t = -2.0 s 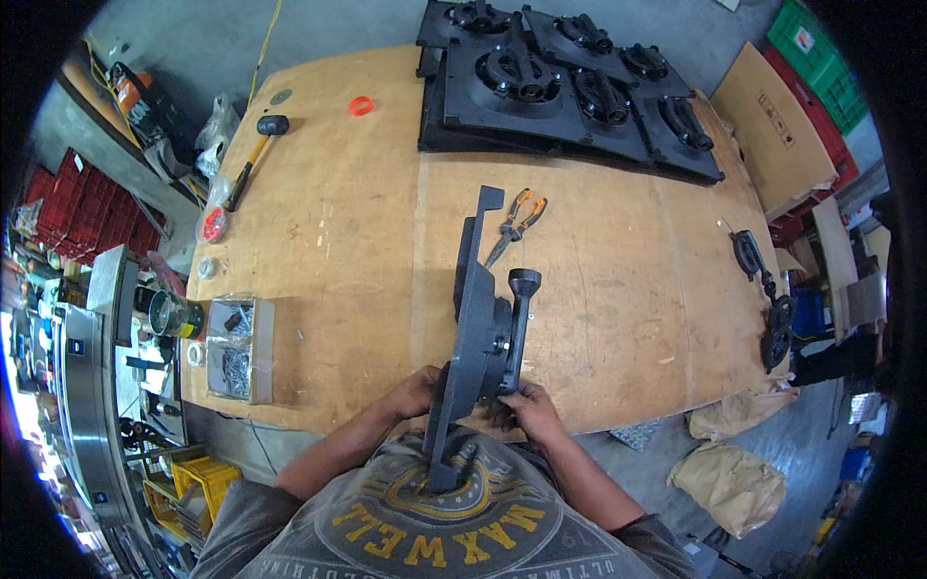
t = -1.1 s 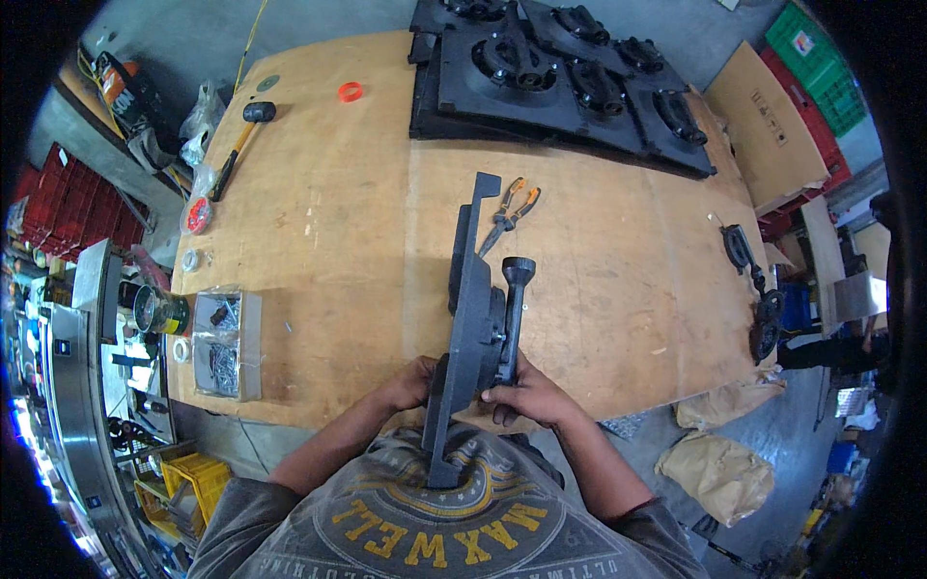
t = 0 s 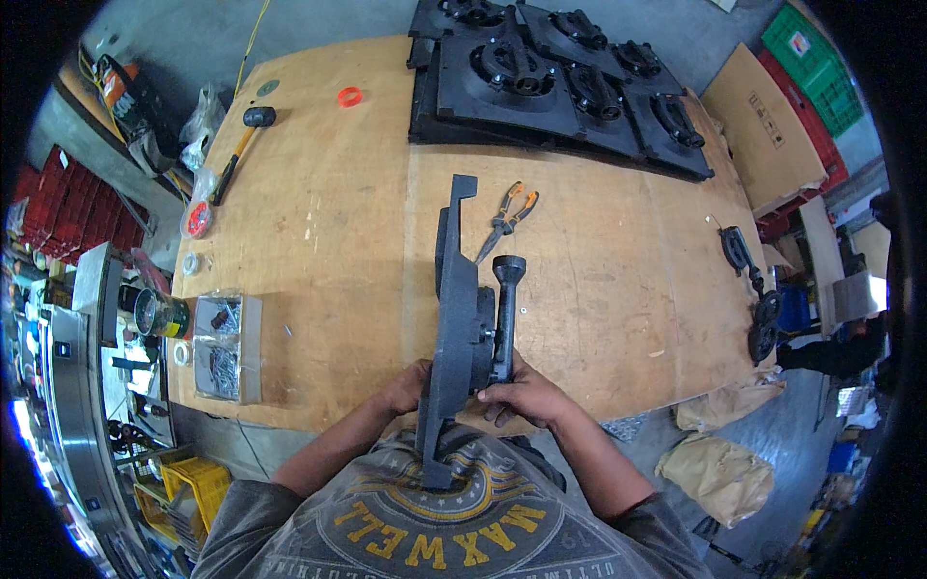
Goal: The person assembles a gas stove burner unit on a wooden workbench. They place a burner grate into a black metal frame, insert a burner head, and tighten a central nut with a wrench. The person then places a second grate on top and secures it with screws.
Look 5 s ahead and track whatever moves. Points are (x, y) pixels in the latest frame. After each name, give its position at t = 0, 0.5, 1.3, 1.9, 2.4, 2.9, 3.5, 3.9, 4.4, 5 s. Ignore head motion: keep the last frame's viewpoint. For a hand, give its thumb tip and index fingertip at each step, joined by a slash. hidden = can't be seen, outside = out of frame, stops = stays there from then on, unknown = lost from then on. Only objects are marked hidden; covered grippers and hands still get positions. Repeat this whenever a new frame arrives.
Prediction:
left hand: (452, 394)/(461, 382) (451, 398)/(460, 379) (454, 399)/(462, 383) (453, 397)/(461, 375) (448, 374)/(434, 296) (445, 363)/(449, 314) (440, 359)/(449, 332) (444, 359)/(450, 330) (444, 364)/(448, 326) (441, 366)/(456, 319)
right hand: (479, 395)/(487, 346) (479, 398)/(486, 345) (474, 397)/(483, 353) (475, 396)/(479, 356) (480, 378)/(494, 333) (483, 340)/(488, 327) (478, 332)/(493, 331) (479, 315)/(488, 336) (495, 330)/(507, 299) (487, 349)/(497, 325)

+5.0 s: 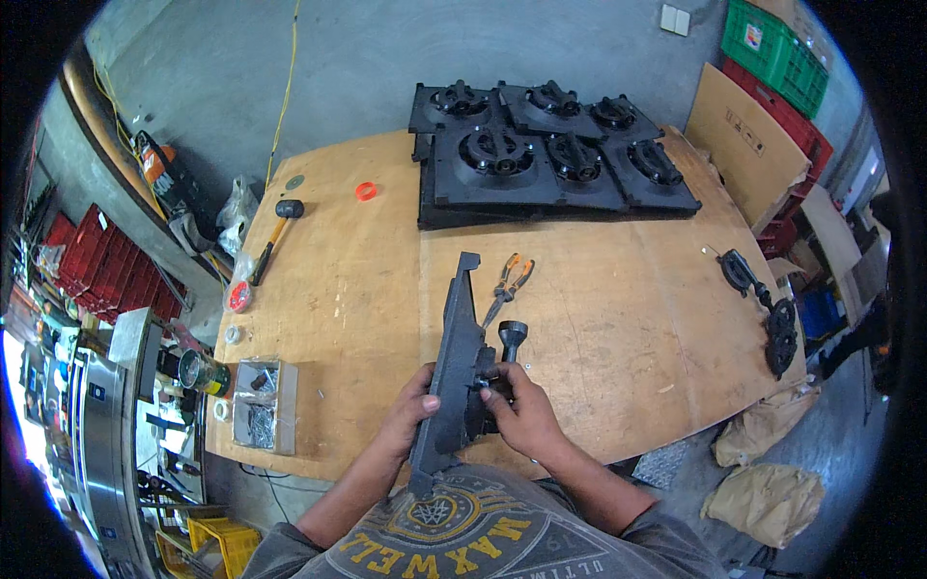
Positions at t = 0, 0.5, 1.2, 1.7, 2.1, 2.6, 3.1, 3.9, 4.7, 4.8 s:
silver combination wrench: (522, 439) (522, 439) (522, 439) (522, 439) (522, 439) (522, 439) (522, 439) (526, 435) (470, 418) (473, 429)
right hand: (485, 392)/(493, 372) (488, 380)/(496, 382) (491, 378)/(494, 371) (486, 370)/(492, 357) (487, 368)/(490, 355) (483, 385)/(489, 376) (481, 384)/(487, 375) (516, 423)/(526, 418) (496, 415)/(488, 406) (498, 427)/(489, 420)

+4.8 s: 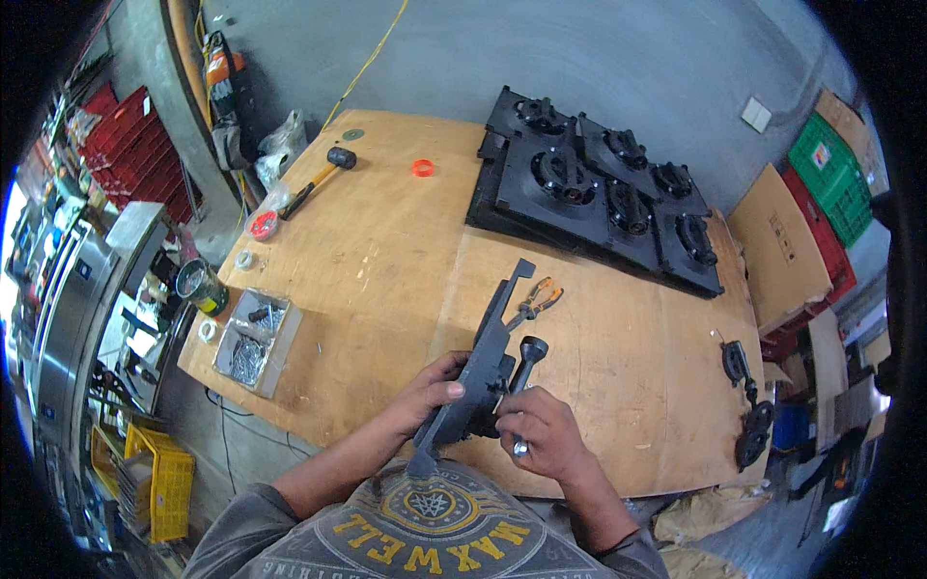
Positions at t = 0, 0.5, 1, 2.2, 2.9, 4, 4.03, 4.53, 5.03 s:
black metal stove frame with attached burner: (479, 375) (484, 374) (485, 375) (479, 373) (488, 376) (449, 350) (449, 349) (460, 343) (460, 347)
silver combination wrench: (514, 427) (535, 344) (511, 396) (509, 369) (517, 381) (512, 418) (503, 414) (443, 316) (457, 316)
left hand: (461, 389)/(481, 362) (467, 389)/(485, 360) (465, 390)/(483, 365) (461, 390)/(481, 365) (472, 397)/(485, 366) (418, 318)/(432, 292) (423, 314)/(431, 288) (465, 305)/(459, 282) (485, 313)/(478, 291)
right hand: (504, 433)/(502, 424) (538, 345)/(539, 316) (511, 401)/(507, 382) (501, 386)/(502, 369) (507, 389)/(511, 375) (513, 394)/(512, 378) (512, 393)/(509, 378) (506, 335)/(508, 338) (518, 343)/(523, 340)

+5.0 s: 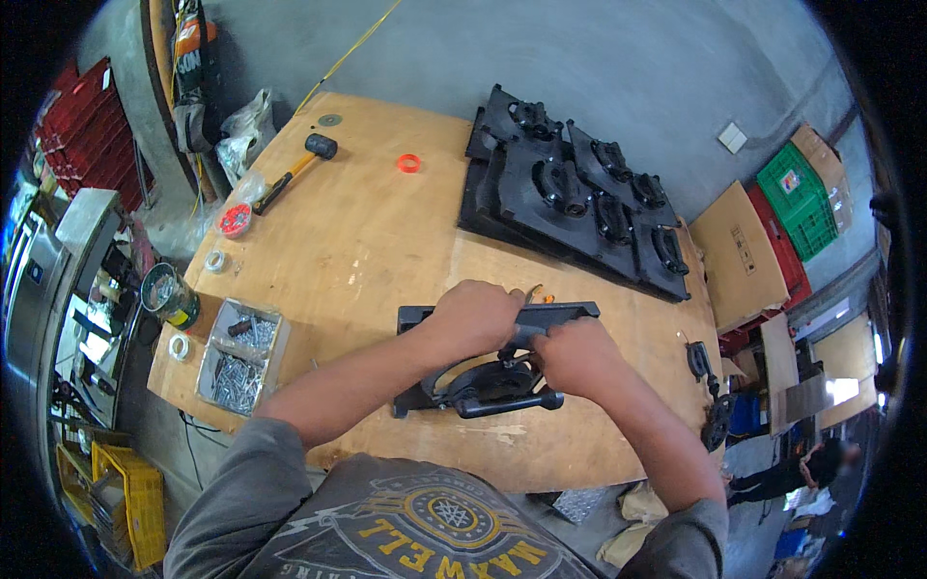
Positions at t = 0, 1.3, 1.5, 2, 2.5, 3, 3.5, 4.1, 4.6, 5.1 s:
black metal stove frame with attached burner: (487, 365) (495, 371) (493, 372) (486, 373) (446, 326) (444, 346) (438, 343) (437, 347) (483, 359) (489, 362)
silver combination wrench: (530, 352) (533, 363) (532, 370) (534, 375) hidden hidden hidden hidden (597, 365) (521, 400)
left hand: (513, 331)/(503, 309) (515, 335)/(502, 316) (517, 337)/(502, 318) (507, 337)/(498, 323) (529, 338)/(523, 329) (537, 352)/(532, 341) (536, 347)/(527, 338) (535, 349)/(524, 341) (503, 321)/(480, 306) (488, 320)/(454, 307)
right hand: (544, 359)/(546, 356) (547, 370)/(549, 363) (537, 376)/(545, 370) (534, 381)/(547, 375) (546, 367)/(548, 364) (552, 382)/(563, 380) (552, 385)/(570, 376) (553, 388)/(548, 374) (588, 368)/(583, 358) (521, 401)/(519, 395)

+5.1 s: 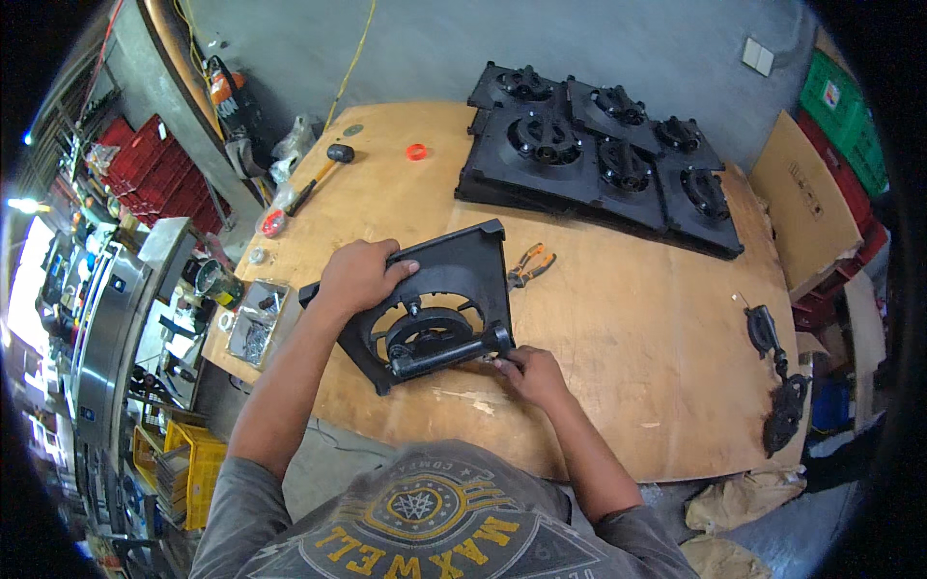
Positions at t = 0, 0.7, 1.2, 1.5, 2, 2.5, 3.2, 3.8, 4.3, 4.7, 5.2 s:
silver combination wrench: (503, 363) (479, 356) (491, 355) (487, 353) (485, 347) (484, 346) (483, 352) (486, 351) (483, 350) (484, 351) (485, 339)
left hand: (414, 266)/(391, 259) (398, 269)/(372, 271) (402, 281)/(375, 285) (399, 279)/(372, 282) (394, 279)/(370, 278) (395, 282)/(369, 279) (398, 284)/(372, 282) (400, 285)/(373, 283) (398, 286)/(373, 282) (400, 288)/(374, 287) (383, 268)/(361, 265)
right hand: (499, 363)/(504, 359) (474, 355)/(473, 355) (476, 356)/(481, 348) (473, 354)/(479, 344) (473, 350)/(479, 341) (471, 348)/(478, 341) (470, 353)/(477, 345) (474, 350)/(481, 344) (472, 350)/(480, 343) (477, 351)/(485, 344) (483, 347)/(483, 341)

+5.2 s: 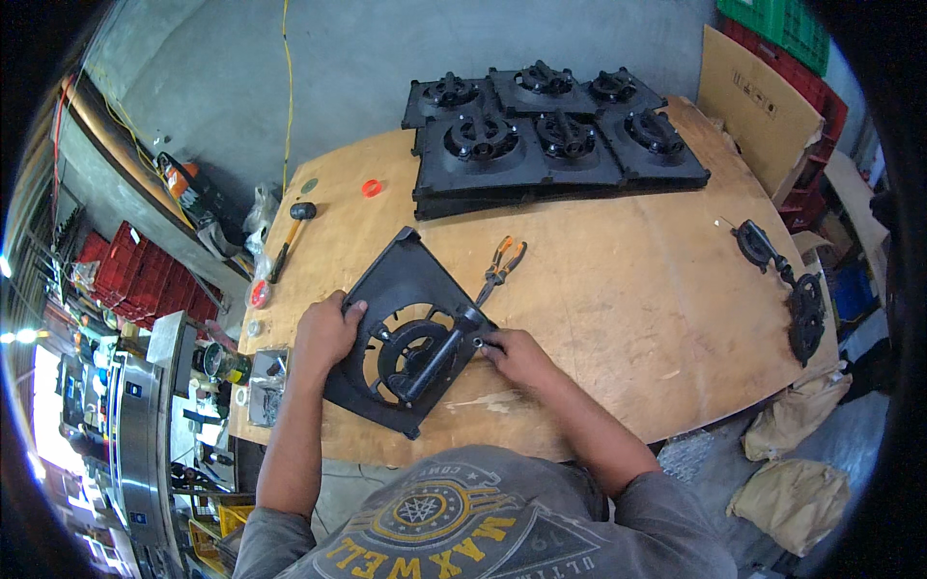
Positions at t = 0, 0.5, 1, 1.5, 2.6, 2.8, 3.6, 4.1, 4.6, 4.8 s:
silver combination wrench: (481, 343) (481, 334) (476, 351) (473, 350) (476, 345) (487, 320) (470, 361) (484, 316) (485, 322) (477, 336)
right hand: (480, 351)/(480, 346) (477, 338)/(477, 329) (473, 347)/(475, 365) (469, 345)/(471, 355) (475, 346)/(483, 349) (484, 328)/(487, 321) (465, 352)/(463, 364) (481, 327)/(483, 316) (484, 331)/(485, 319) (472, 344)/(480, 346)

